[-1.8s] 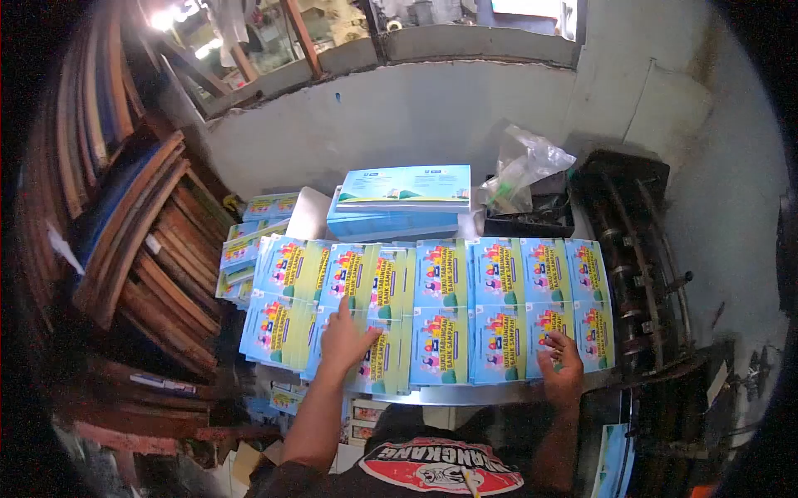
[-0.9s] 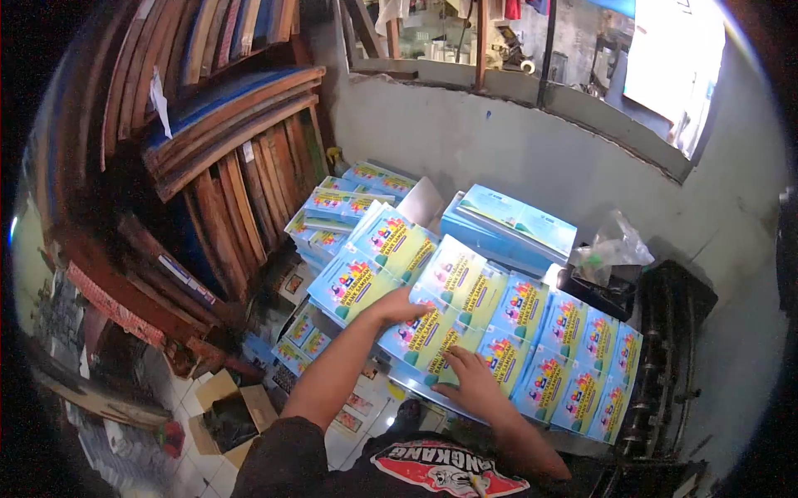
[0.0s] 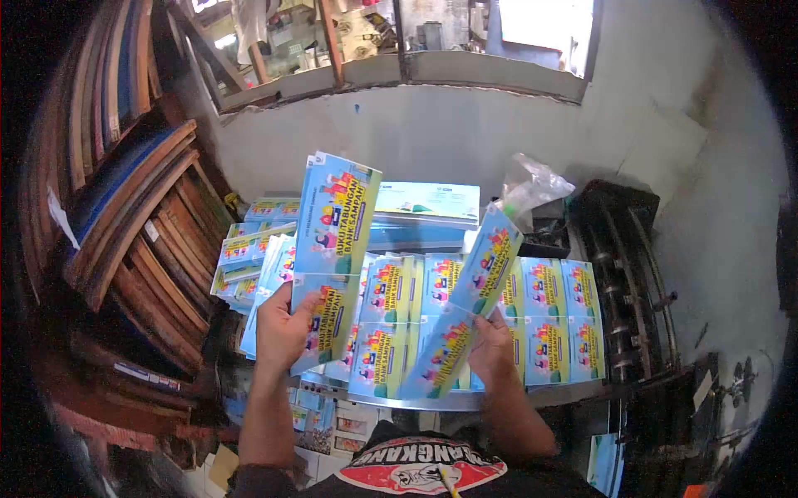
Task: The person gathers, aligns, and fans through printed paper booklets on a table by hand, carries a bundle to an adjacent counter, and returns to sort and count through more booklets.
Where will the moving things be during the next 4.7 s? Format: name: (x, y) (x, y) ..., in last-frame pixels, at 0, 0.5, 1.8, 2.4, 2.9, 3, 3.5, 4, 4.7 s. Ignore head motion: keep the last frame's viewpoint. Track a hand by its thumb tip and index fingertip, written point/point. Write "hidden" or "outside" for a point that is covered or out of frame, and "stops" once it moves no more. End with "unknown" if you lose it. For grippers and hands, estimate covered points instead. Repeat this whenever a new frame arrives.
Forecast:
bundle of blue booklets: (330, 264) (486, 348) (577, 329) (559, 326) (586, 325) (584, 323) (598, 328) (591, 298) (595, 307)
small stack of blue booklets: hidden (391, 328) (391, 314) (390, 284) (594, 303) (582, 281) (606, 304) (555, 258) (527, 283)
left hand: (319, 293)/(319, 285) (473, 359)/(466, 361) (378, 321)/(369, 307) (366, 300)/(352, 278) (580, 291)/(573, 292) (563, 272)/(557, 263) (603, 277)/(592, 273) (545, 233)/(534, 232) (518, 285)/(508, 256)
right hand: (474, 321)/(471, 298) (499, 345)/(493, 324) (588, 317)/(594, 309) (561, 319)/(580, 310) (602, 327)/(591, 319) (600, 328)/(594, 315) (614, 329)/(603, 319) (611, 293)/(592, 291) (613, 302)/(607, 287)

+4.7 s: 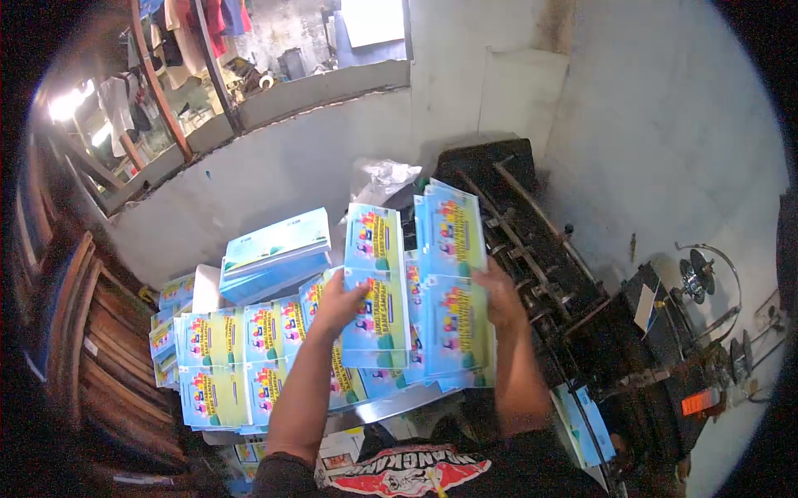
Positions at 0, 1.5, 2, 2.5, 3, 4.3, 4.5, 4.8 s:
bundle of blue booklets: (454, 281) (452, 284) (400, 288) (411, 311) (438, 319) (446, 264) (432, 250) (409, 249)
left hand: (368, 289)/(355, 264) (438, 256)/(428, 274) (373, 259)/(378, 277) (389, 287)/(384, 308) (423, 305)/(415, 317) (454, 260)/(437, 257) (421, 235)/(405, 234) (392, 247)/(372, 240)
right hand: (473, 269)/(464, 256) (498, 307)/(503, 304) (511, 284)/(514, 279) (524, 272)/(523, 267) (471, 300)/(465, 298) (478, 301)/(460, 292) (462, 315)/(462, 296) (488, 312)/(476, 295)

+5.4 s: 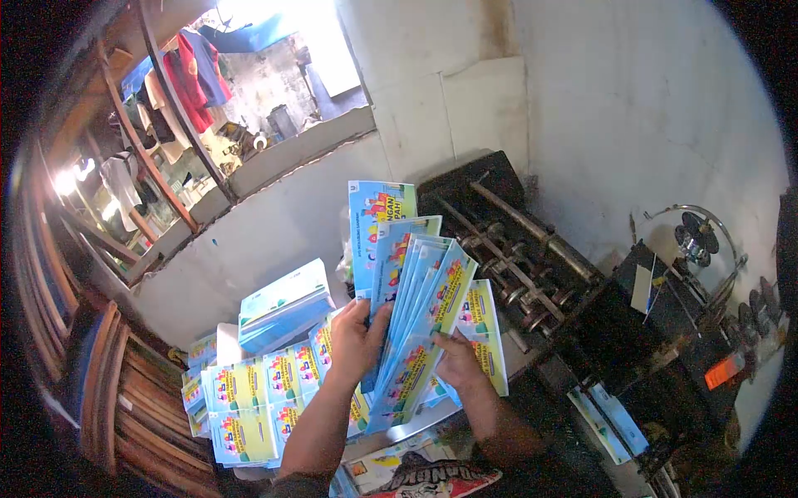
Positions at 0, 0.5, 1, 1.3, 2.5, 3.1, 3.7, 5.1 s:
bundle of blue booklets: (407, 311) (448, 328) (466, 333) (465, 333) (454, 333) (461, 333) (457, 334) (404, 350)
small stack of blue booklets: hidden hidden (337, 374) (337, 374) (337, 374) (336, 337) hidden hidden
left hand: (387, 308)/(383, 309) (432, 334)/(392, 298) (344, 373)/(332, 370) (362, 362)/(344, 355) (412, 328)/(414, 334) (319, 331)/(322, 330) (346, 365)/(321, 366) (357, 348)/(358, 354)
right hand: (435, 335)/(431, 315) (466, 325)/(460, 309) (472, 321)/(478, 313) (475, 323)/(482, 314) (476, 325)/(474, 314) (479, 326)/(482, 312) (473, 326)/(471, 310) (447, 333)/(459, 308)

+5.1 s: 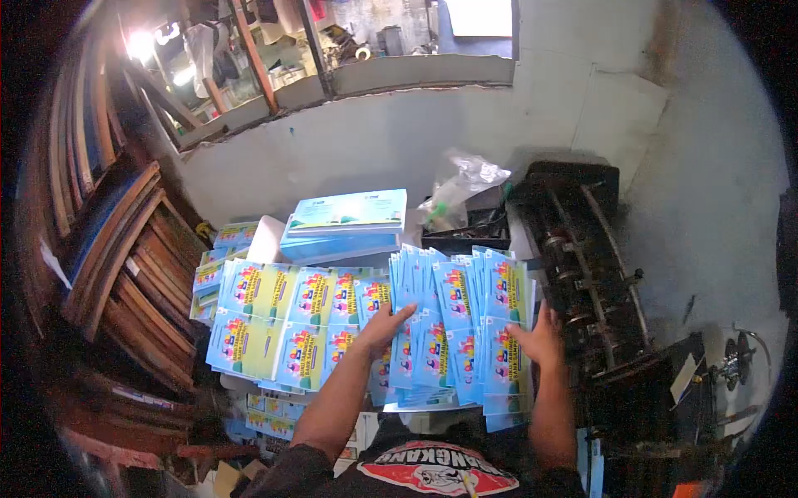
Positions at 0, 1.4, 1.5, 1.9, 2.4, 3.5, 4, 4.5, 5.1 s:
bundle of blue booklets: (461, 326) (482, 328) (500, 333) (485, 329) (472, 311) (437, 376) (439, 372) stops
small stack of blue booklets: (373, 326) (413, 306) (461, 303) hidden hidden hidden hidden hidden hidden
left hand: (417, 307)/(410, 309) (404, 283)/(409, 293) (446, 277)/(448, 286) (454, 325)/(445, 333) (472, 307)/(467, 310) (404, 330)/(400, 312) (323, 294)/(358, 317) (328, 335)/(364, 324) (324, 345)/(353, 330)
right hand: (510, 329)/(530, 307) (498, 330)/(519, 309) (511, 326)/(522, 309) (511, 331)/(530, 307) (471, 335)/(503, 325) (497, 337)/(492, 343) (551, 322)/(508, 334) (548, 337)/(515, 321) (543, 362)/(516, 348)

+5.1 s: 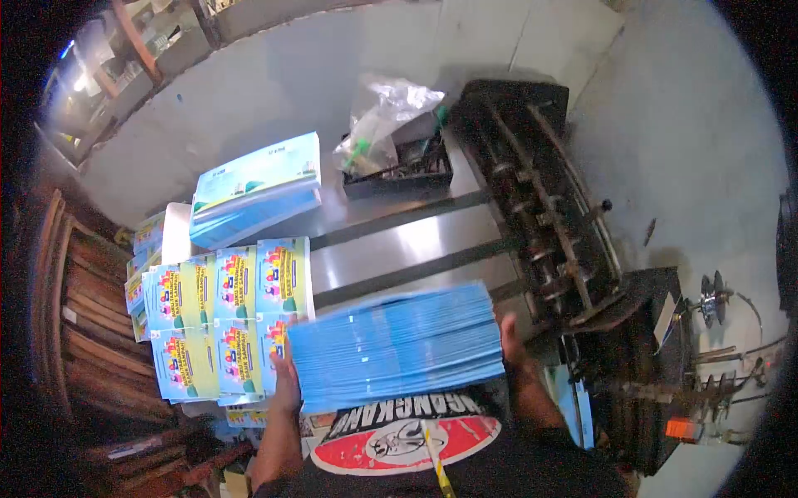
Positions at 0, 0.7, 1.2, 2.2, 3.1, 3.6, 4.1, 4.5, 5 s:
bundle of blue booklets: (395, 346) (390, 333) (386, 330) (403, 341) (397, 357) (389, 326) (394, 322) (380, 318) (394, 320)
left hand: (262, 358)/(290, 321) (298, 310)/(315, 315) (293, 308)/(313, 318) (281, 309)/(307, 323) (309, 400)/(287, 345) (335, 393)/(302, 361) (337, 383)/(315, 361) (323, 373)/(292, 352) (325, 370)/(287, 346)
right hand: (515, 315)/(479, 299) (420, 375)/(426, 317) (445, 366)/(440, 299) (476, 267)/(455, 280) (490, 399)/(481, 301) (461, 367)/(471, 287) (452, 349)/(468, 270) (474, 362)/(494, 281) (476, 378)/(483, 345)

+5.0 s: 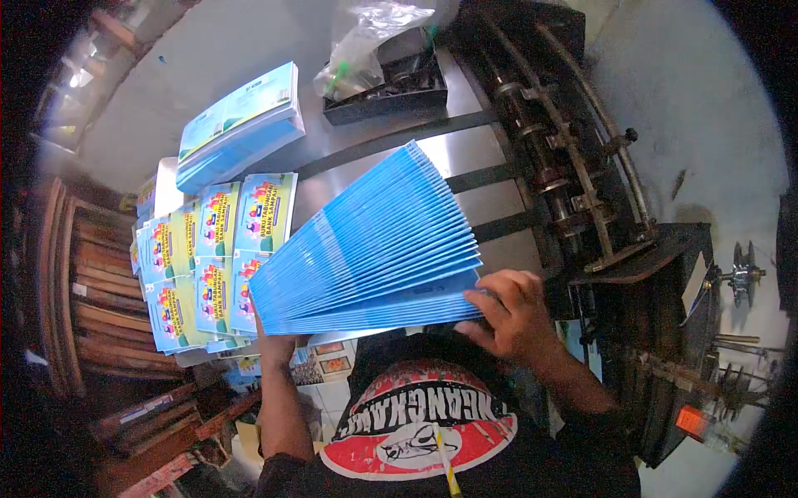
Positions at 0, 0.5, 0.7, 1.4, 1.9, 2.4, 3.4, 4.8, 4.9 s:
bundle of blue booklets: (370, 253) (372, 250) (374, 272) (368, 275) (368, 289) (373, 289) (356, 297) (371, 283) (373, 284)
blue and yellow booklet: (405, 289) (402, 303) (403, 138) (398, 181) stops
blue and yellow booklet: hidden hidden hidden hidden hidden hidden (375, 344) (396, 158) (396, 158)
left hand: (302, 311)/(265, 285) (315, 326)/(275, 288) (313, 320)/(273, 284) (296, 316)/(271, 293) (308, 343)/(287, 317) unknown
right hand: (462, 327)/(471, 286) (514, 254)/(516, 242) (560, 110)/(556, 115) (470, 324)/(460, 209) (438, 332)/(468, 232) (470, 322)/(469, 298) (459, 344)/(461, 335) (506, 253)/(453, 220) (492, 273)/(452, 222)

